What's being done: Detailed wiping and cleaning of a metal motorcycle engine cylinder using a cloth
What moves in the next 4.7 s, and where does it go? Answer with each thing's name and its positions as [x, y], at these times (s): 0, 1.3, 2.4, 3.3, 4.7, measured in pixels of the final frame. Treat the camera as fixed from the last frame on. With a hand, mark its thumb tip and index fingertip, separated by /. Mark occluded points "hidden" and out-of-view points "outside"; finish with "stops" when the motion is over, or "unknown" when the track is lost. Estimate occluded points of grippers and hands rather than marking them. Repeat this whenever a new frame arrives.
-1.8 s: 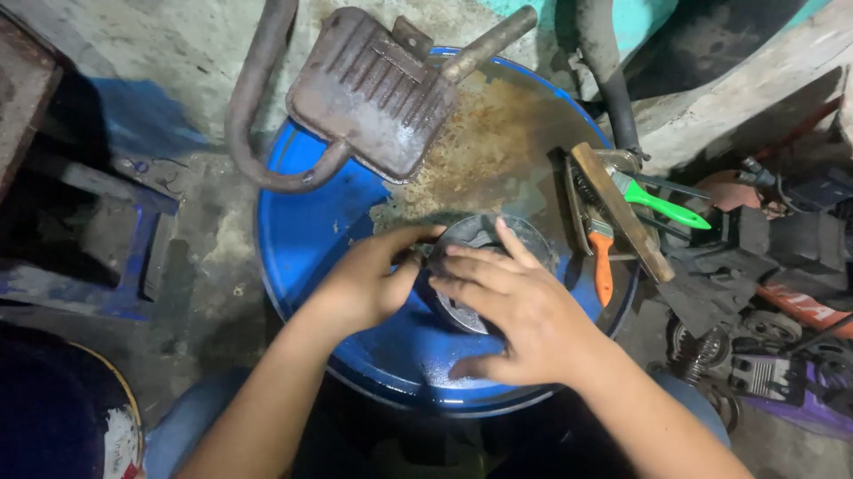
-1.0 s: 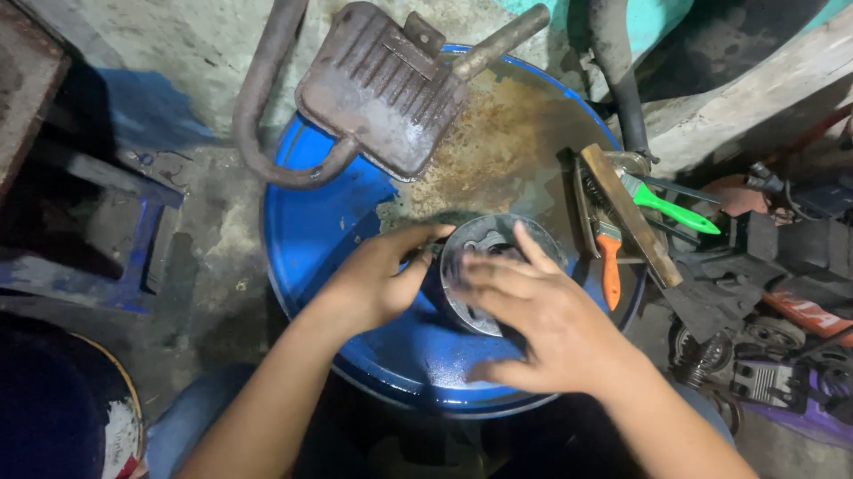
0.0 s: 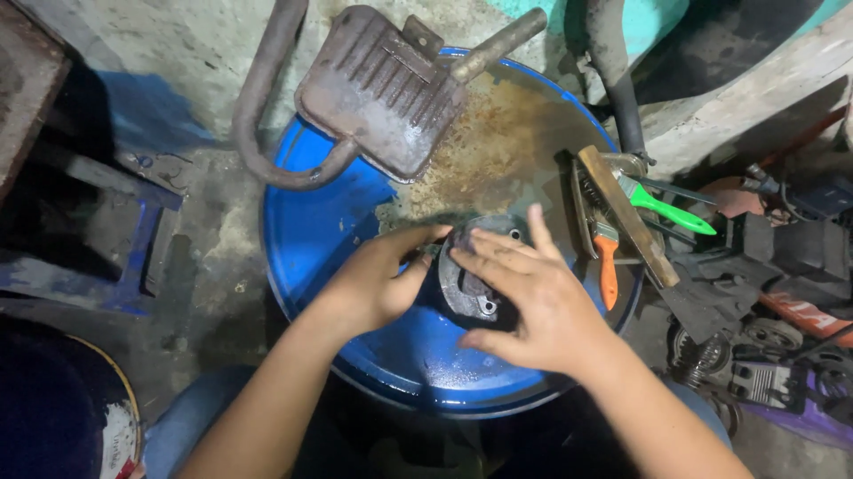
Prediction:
dark purple-gray cloth rag: [472, 255] [479, 282] [486, 255] [478, 264] [489, 254]
right hand: [456, 346]/[455, 253] [490, 364]/[462, 310] [479, 290]/[473, 228] [476, 334]/[460, 245] [481, 292]/[477, 228]

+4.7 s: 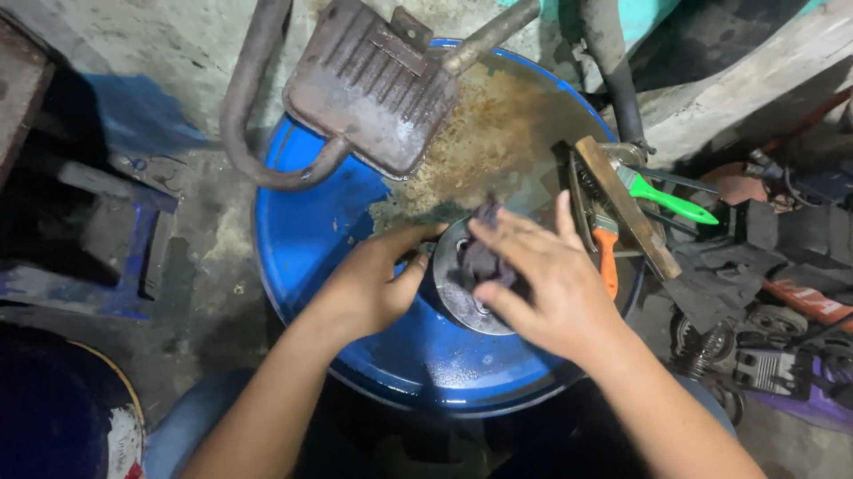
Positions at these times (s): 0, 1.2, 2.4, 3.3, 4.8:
dark purple-gray cloth rag: [484, 253] [480, 260] [453, 265] [477, 272] [492, 267]
left hand: [426, 258]/[445, 227] [423, 266]/[444, 225] [419, 263]/[445, 225] [423, 261]/[444, 223] [466, 256]/[458, 251]
right hand: [476, 293]/[471, 226] [461, 320]/[464, 238] [449, 372]/[431, 286] [460, 332]/[449, 258] [609, 240]/[481, 250]

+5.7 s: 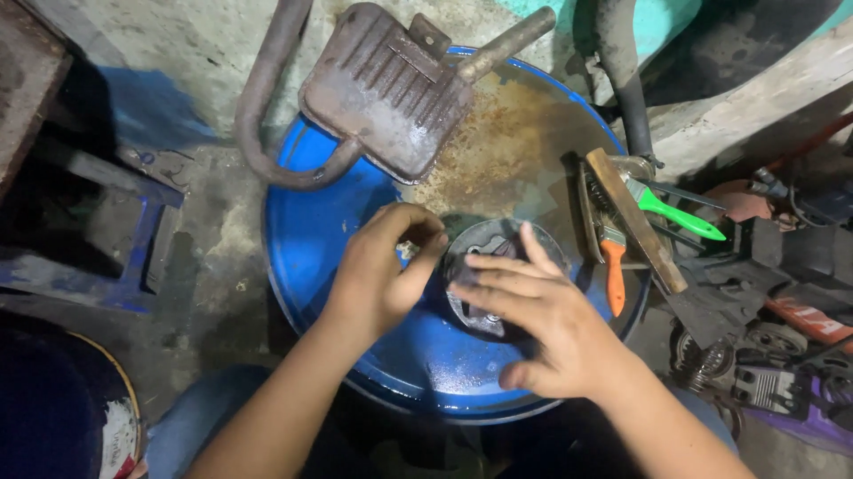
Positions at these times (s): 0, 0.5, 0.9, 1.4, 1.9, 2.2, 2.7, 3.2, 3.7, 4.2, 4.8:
dark purple-gray cloth rag: [477, 277] [487, 263] [488, 263] [497, 263] [474, 271] [493, 264] [470, 276] [487, 277] [505, 260] [495, 269] [487, 276]
left hand: [438, 241]/[439, 234] [435, 226]/[441, 243] [440, 232]/[435, 243] [428, 218]/[447, 233] [445, 232]/[448, 260] [448, 240]/[439, 239] [444, 234]/[447, 222] [440, 226]/[453, 226] [443, 226]/[457, 223] [444, 235]/[440, 219] [434, 224]/[444, 219]
right hand: [511, 388]/[455, 292] [481, 346]/[464, 266] [477, 344]/[464, 259] [486, 322]/[482, 235] [497, 383]/[456, 298] [484, 331]/[475, 245] [470, 396]/[449, 310] [474, 354]/[457, 282] [495, 298]/[495, 243] [481, 337]/[478, 247] [476, 355]/[458, 282]

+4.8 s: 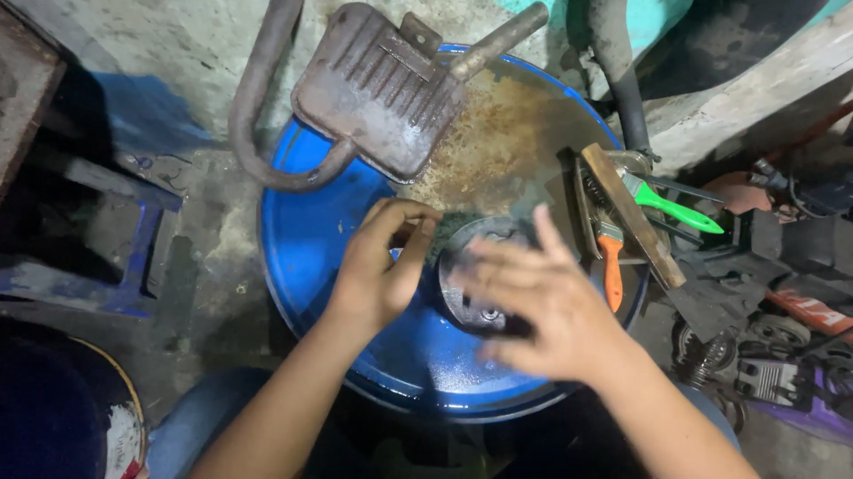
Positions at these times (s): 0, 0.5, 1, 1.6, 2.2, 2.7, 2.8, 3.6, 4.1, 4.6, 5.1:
dark purple-gray cloth rag: [482, 274] [493, 259] [465, 268] [471, 262] [487, 289] [474, 270] [474, 287] [488, 276] [489, 269] [486, 274] [484, 276]
left hand: [428, 223]/[439, 218] [442, 241]/[455, 230] [432, 245]/[453, 227] [441, 245]/[452, 230] [440, 236]/[452, 229] [425, 225]/[435, 204] [425, 226]/[435, 206] [423, 215]/[430, 201] [417, 212]/[432, 201] [334, 223]/[323, 190] [353, 232]/[346, 213]
right hand: [472, 354]/[454, 281] [473, 299]/[477, 231] [462, 369]/[446, 295] [454, 348]/[453, 267] [497, 376]/[474, 335] [481, 356]/[459, 293] [510, 389]/[459, 322] [502, 342]/[463, 284] [493, 322]/[471, 253] [506, 328]/[468, 261] [512, 337]/[467, 265]

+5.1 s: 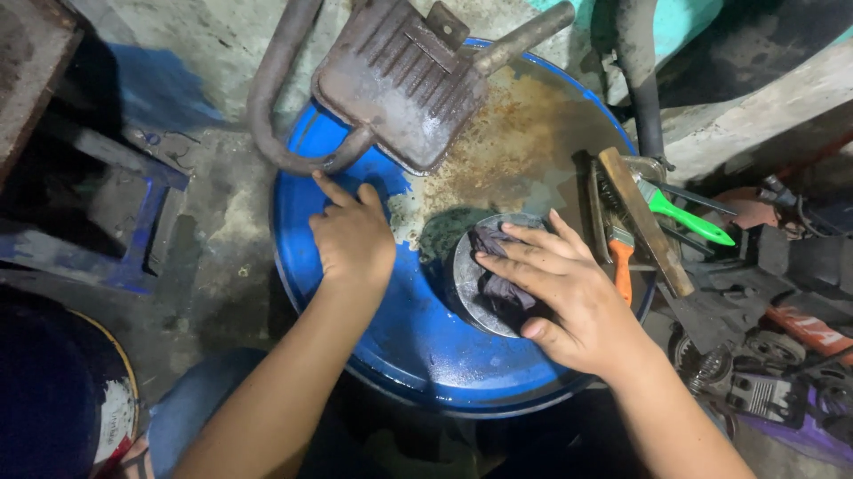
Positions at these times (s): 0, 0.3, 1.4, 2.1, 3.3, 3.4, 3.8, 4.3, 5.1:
dark purple-gray cloth rag: [501, 273] [500, 271] [486, 284] [500, 270] [529, 270] [535, 277] [536, 286] [504, 278] [510, 282]
left hand: [363, 222]/[357, 203] [388, 229]/[386, 196] [443, 228]/[456, 221] [447, 221]/[457, 221] [441, 222]/[456, 222] [441, 220]/[455, 222] [450, 221]/[460, 225] [455, 230]/[462, 229] [460, 239]/[466, 230]
right hand: [529, 335]/[483, 261] [526, 333]/[483, 259] [524, 412]/[466, 319] [499, 340]/[477, 252] [540, 284]/[560, 261] [559, 293]/[575, 284] [548, 380]/[564, 336] [504, 381]/[504, 323] [532, 375]/[518, 337]

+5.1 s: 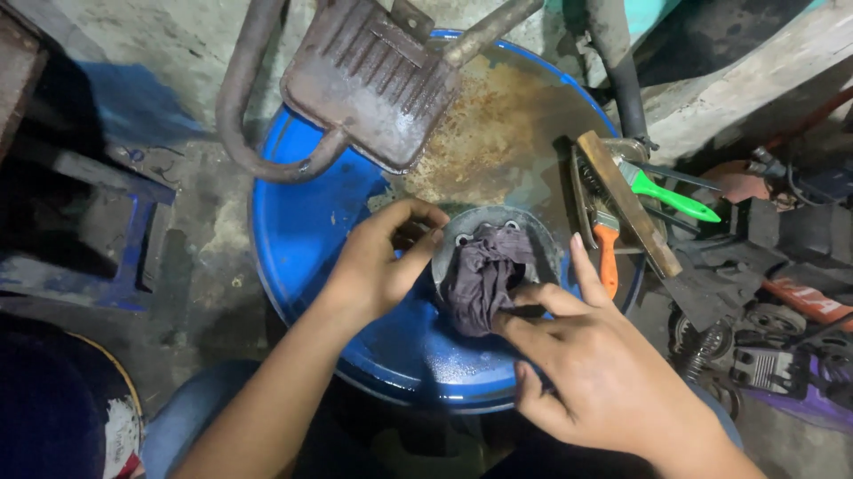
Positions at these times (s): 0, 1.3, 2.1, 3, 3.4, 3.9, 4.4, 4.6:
dark purple-gray cloth rag: [488, 277] [487, 272] [502, 248] [487, 249] stops
right hand: [514, 369]/[500, 332] [482, 377]/[480, 325] [490, 290]/[514, 208] [454, 292]/[478, 215] [461, 292]/[484, 213] [458, 306]/[478, 222] [474, 318]/[477, 230] [472, 296]/[487, 213]

